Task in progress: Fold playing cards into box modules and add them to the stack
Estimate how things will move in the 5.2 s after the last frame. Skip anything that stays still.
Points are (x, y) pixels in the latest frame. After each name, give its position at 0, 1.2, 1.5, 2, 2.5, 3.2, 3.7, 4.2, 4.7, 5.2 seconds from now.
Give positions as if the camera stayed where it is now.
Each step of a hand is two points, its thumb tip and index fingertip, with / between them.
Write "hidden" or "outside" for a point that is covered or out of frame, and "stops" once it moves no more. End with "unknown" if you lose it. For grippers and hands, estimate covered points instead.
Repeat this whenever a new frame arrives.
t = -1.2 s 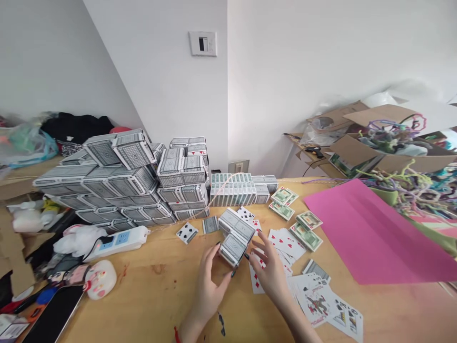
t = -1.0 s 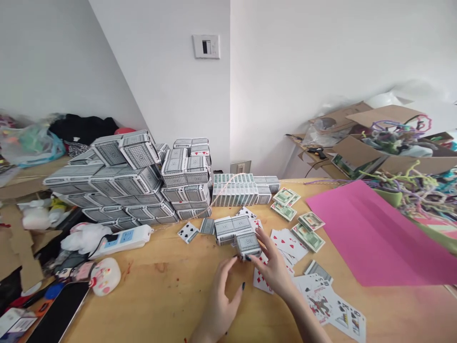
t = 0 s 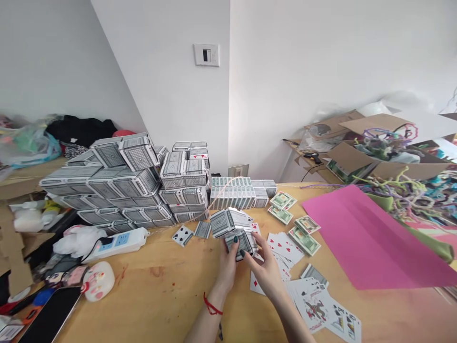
left hand: (237, 241)/(228, 228) (221, 239)/(229, 233) (225, 241)/(223, 229) (224, 241)/(231, 235) (225, 241)/(228, 232) (226, 239)/(234, 235) (231, 243)/(234, 234) stops
right hand: (248, 253)/(251, 235) (249, 248)/(246, 237) (248, 250)/(245, 237) (245, 253)/(244, 236) (244, 253)/(244, 237) (246, 259)/(242, 239) (250, 257)/(243, 236) (251, 263)/(250, 217) stops

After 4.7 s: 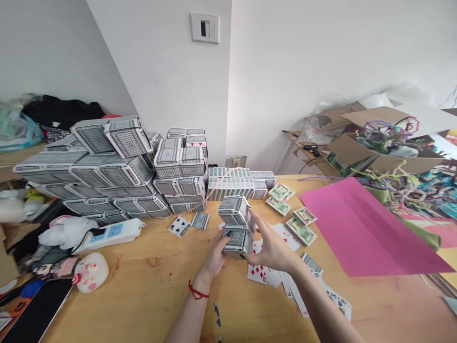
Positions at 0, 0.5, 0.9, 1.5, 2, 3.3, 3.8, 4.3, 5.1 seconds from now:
left hand: (230, 237)/(235, 226) (231, 237)/(234, 225) (231, 239)/(234, 224) (231, 240)/(236, 226) (229, 237)/(235, 228) (227, 236)/(234, 235) (223, 234)/(231, 231) (228, 236)/(236, 236) (229, 236)/(238, 236)
right hand: (250, 253)/(248, 210) (251, 255)/(249, 210) (252, 256)/(249, 212) (252, 259)/(250, 214) (248, 258)/(248, 217) (250, 261)/(246, 222) (241, 259)/(241, 224) (237, 249)/(243, 223) (240, 251)/(238, 229)

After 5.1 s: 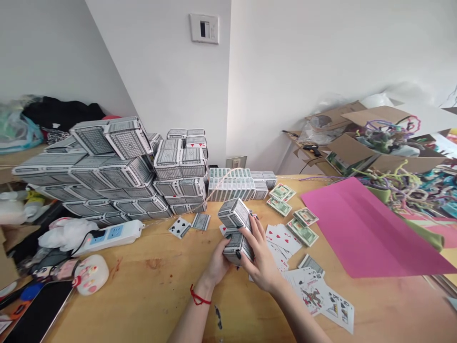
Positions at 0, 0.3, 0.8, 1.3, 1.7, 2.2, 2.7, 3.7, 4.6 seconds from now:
joined playing-card box modules: (236, 230) (235, 228) (233, 228) (233, 225) (236, 225) (235, 230) (224, 232) stops
left hand: (230, 238)/(239, 237) (230, 237)/(238, 234) (228, 236)/(237, 234) (227, 237)/(234, 233) (229, 236)/(236, 228) (231, 240)/(239, 231) (224, 239)/(229, 230) (229, 237)/(231, 226) (238, 247)/(239, 232)
right hand: (242, 253)/(239, 231) (246, 253)/(235, 241) (244, 255)/(231, 242) (241, 262)/(236, 239) (251, 245)/(250, 224) (247, 247)/(257, 222) (237, 259)/(247, 227) (247, 256)/(244, 236) (245, 252)/(248, 243)

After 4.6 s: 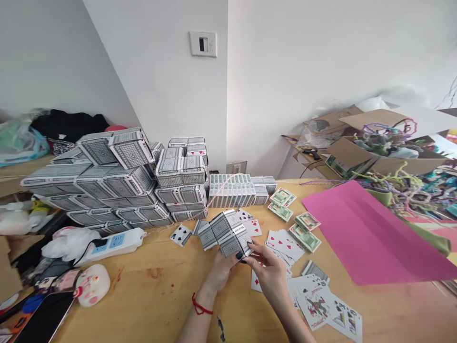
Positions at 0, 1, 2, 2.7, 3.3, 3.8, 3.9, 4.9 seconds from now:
joined playing-card box modules: (226, 235) (230, 241) (243, 249) (250, 251) stops
left hand: (239, 254)/(241, 239) (248, 257)/(246, 242) (235, 233)/(232, 220) (243, 252)/(233, 232) (234, 253)/(233, 238) (236, 261)/(246, 249) (235, 262)/(244, 249) (239, 263)/(244, 251)
right hand: (246, 259)/(249, 250) (253, 254)/(255, 225) unknown

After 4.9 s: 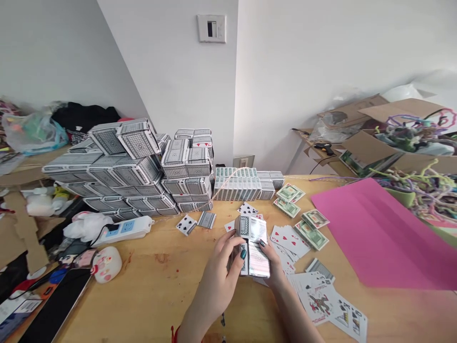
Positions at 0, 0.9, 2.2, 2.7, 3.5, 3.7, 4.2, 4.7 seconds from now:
joined playing-card box modules: (252, 246) (252, 246) (251, 251) (251, 250) (248, 264) stops
left hand: (241, 255)/(247, 244) (241, 259)/(246, 241) (238, 252)/(242, 251) (237, 253)/(241, 250) (240, 246)/(236, 223) (239, 245)/(241, 227) (235, 245)/(236, 228) (236, 245)/(237, 226)
right hand: (261, 243)/(256, 224) (261, 244)/(258, 222) (258, 246)/(257, 222) (259, 244)/(257, 221) (258, 256)/(258, 223) (260, 249)/(258, 225) (261, 247)/(260, 223) (263, 246)/(259, 223)

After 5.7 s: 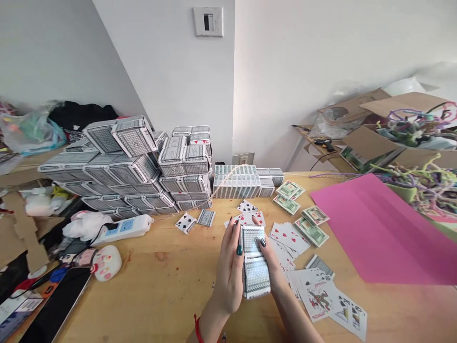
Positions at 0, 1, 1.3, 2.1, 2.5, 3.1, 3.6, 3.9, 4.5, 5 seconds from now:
joined playing-card box modules: (254, 261) (246, 250) (246, 247) (247, 247) (247, 247) (247, 248) (246, 248) (246, 248) (244, 251) (237, 238)
left hand: (238, 252)/(237, 227) (242, 269)/(240, 235) (249, 265)/(244, 232) (249, 263)/(246, 231) (250, 266)/(246, 232) (252, 271)/(249, 244) (251, 270)/(248, 245) (250, 269)/(248, 244) (251, 270)/(246, 236) (240, 272)/(263, 257)
right hand: (262, 241)/(257, 220) (257, 274)/(251, 234) (264, 268)/(257, 233) (263, 268)/(256, 233) (263, 267)/(255, 232) (264, 268)/(254, 233) (263, 268)/(253, 234) (262, 269)/(253, 234) (267, 246)/(253, 224) (256, 235)/(243, 242)

